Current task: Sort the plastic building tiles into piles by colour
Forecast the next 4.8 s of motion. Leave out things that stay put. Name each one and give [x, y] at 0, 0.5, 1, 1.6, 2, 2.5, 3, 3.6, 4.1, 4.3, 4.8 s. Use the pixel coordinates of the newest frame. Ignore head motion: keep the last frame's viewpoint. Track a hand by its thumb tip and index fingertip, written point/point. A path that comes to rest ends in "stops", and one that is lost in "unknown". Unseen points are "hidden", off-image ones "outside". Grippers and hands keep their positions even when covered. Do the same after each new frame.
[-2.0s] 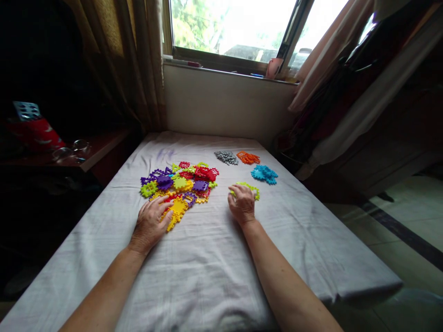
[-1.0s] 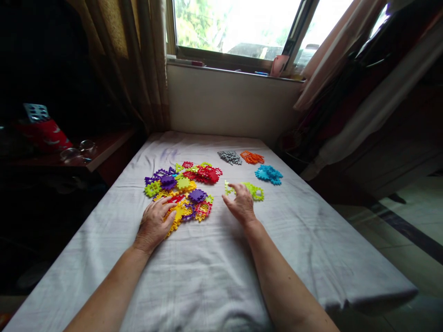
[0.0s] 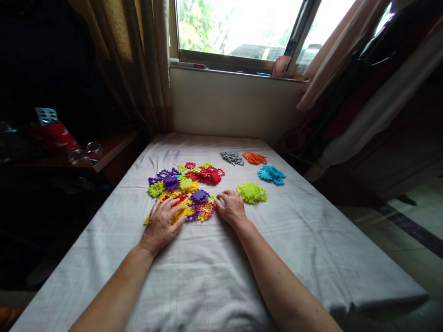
solid lime green tile: [213, 200] [219, 195] [249, 188] [251, 191] hidden hidden hidden hidden hidden hidden hidden
solid lime green tile: [186, 184] [186, 184] [186, 184] [186, 184] [186, 184] [225, 182] [241, 187] [234, 171] [232, 170] [232, 170] hidden
pile of lime green tiles: [251, 193] [251, 193] [251, 193] [251, 193] [251, 193] [251, 193] [250, 188] [240, 171] stops
left hand: [184, 217]/[185, 209] [187, 219]/[186, 207] [187, 218]/[186, 207] [186, 217]/[185, 210] [181, 213]/[181, 210] [181, 212]/[180, 210] [180, 212]/[180, 210] [181, 214]/[181, 207] [185, 219]/[185, 201] [183, 214]/[182, 202] [179, 208]/[178, 193]
right hand: [216, 200]/[216, 198] [223, 195]/[222, 195] [258, 186]/[258, 184] [213, 188]/[210, 186] [184, 191]/[184, 179] [224, 188]/[227, 180] [235, 192]/[243, 181] [230, 174]/[239, 165] [231, 175]/[236, 167] [231, 176]/[235, 168] [198, 177]/[201, 172]

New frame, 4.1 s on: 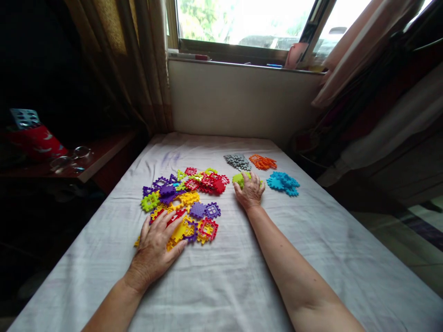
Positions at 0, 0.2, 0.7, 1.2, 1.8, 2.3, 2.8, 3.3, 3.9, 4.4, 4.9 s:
lime green window tile: [151, 201] [151, 201] [151, 201] [151, 201] [197, 203] [253, 174] [247, 178] hidden hidden hidden hidden
lime green tile: hidden hidden hidden hidden hidden hidden hidden hidden hidden [185, 187] [219, 171]
left hand: [182, 240]/[183, 218] [180, 234]/[179, 218] [176, 226]/[174, 208] [151, 206]/[146, 194] [198, 213]/[194, 187] [203, 230]/[204, 218] [198, 224]/[199, 222] [175, 201]/[174, 186] [190, 203]/[190, 201] [177, 191]/[178, 187] [212, 173]/[211, 174]
right hand: [236, 183]/[242, 174] [237, 184]/[241, 175] [199, 186]/[203, 179] [214, 205]/[210, 202] [204, 202]/[202, 196] [259, 175]/[259, 173] [259, 178]/[257, 177] [225, 191]/[220, 189] [235, 191]/[229, 190] [247, 185]/[242, 184] [251, 184]/[246, 183]

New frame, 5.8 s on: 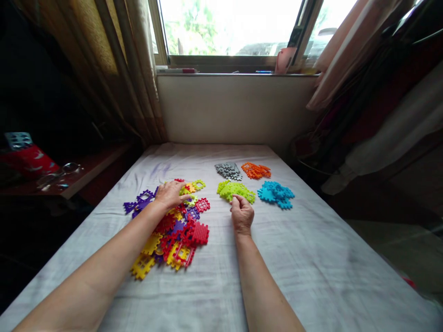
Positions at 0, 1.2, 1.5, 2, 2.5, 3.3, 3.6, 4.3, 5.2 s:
lime green tile: [186, 190] [229, 189] [226, 189] hidden hidden hidden hidden hidden hidden
lime green lattice tile: [192, 201] [192, 201] [192, 201] [193, 198] [229, 188] [231, 191] hidden hidden hidden
lime green lattice tile: hidden hidden hidden hidden hidden [182, 189] [180, 190] [227, 189] [229, 190]
left hand: [189, 196]/[187, 186] [226, 195]/[227, 184] [187, 201]/[189, 194] [190, 203]/[190, 202] [229, 192]/[228, 191] [185, 195]/[184, 185] [181, 197]/[181, 187] [230, 197]/[226, 185] [199, 190]/[199, 189]
right hand: [234, 198]/[231, 196] [256, 196]/[253, 194] [254, 195]/[251, 193] [258, 195]/[256, 193] [257, 195]/[255, 194] [255, 195]/[253, 193] stops

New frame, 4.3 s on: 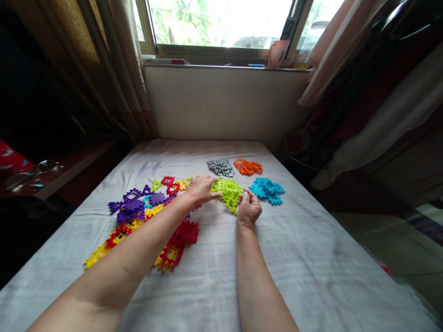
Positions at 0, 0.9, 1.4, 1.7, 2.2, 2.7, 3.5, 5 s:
lime green frame tile: [188, 182] [191, 183] [223, 181] [225, 185] hidden hidden hidden hidden
small lime green tile: [156, 185] [156, 185] [156, 185] [156, 185] [157, 184] [193, 174] [218, 184] hidden
left hand: [221, 194]/[217, 183] [190, 188]/[190, 187] [223, 185]/[224, 184] [219, 187]/[220, 184] [162, 189]/[156, 184] [191, 179]/[190, 174] [185, 195]/[187, 193] [108, 215]/[116, 207]
right hand: [246, 192]/[242, 190] [245, 191]/[241, 190] [245, 191]/[242, 190] [246, 191]/[242, 190] [245, 192]/[241, 190] [246, 192]/[242, 190] [248, 192]/[244, 188] [151, 189]/[160, 185]

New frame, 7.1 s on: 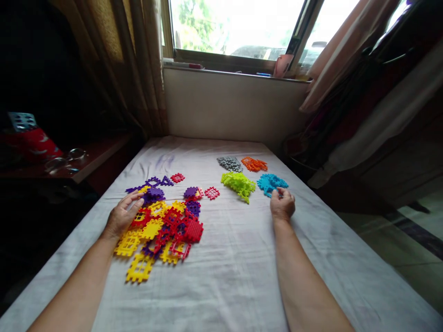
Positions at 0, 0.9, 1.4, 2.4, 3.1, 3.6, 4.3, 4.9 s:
solid purple tile: [192, 193] [192, 193] [174, 191] [208, 188] [204, 184] [202, 184] [202, 184] hidden
purple lattice tile: hidden hidden hidden [177, 214] [177, 214] [177, 214] [174, 214] [204, 185]
red lattice tile: hidden hidden hidden [188, 202] [188, 202] [189, 210] [183, 213] [188, 210]
left hand: [142, 200]/[143, 196] [151, 210]/[148, 194] [148, 190]/[151, 188] [92, 193]/[103, 189] [93, 192]/[105, 188] stops
right hand: [275, 190]/[275, 188] [186, 196]/[193, 183] [178, 193]/[175, 190] [210, 186]/[210, 182] [206, 185]/[206, 180] [193, 198]/[190, 198] [174, 213]/[170, 207] [209, 189]/[211, 185]

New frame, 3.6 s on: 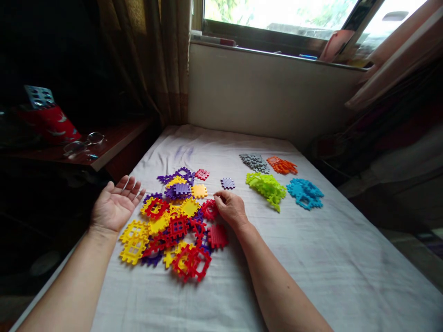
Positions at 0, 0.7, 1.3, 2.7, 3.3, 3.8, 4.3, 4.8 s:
purple lattice tile: [199, 216] [198, 215] [229, 185] stops
purple window tile: hidden hidden [194, 224] [194, 222] [204, 210] [234, 194] stops
purple tile: [203, 241] [203, 241] [203, 241] [203, 241] [203, 241] [203, 241] [207, 243] [216, 232]
right hand: [216, 197]/[213, 197] [197, 214]/[193, 207] [234, 189]/[235, 185] [204, 213]/[204, 213] [212, 209]/[212, 210] [242, 191]/[240, 194] [214, 251]/[206, 229] [219, 235]/[221, 225]

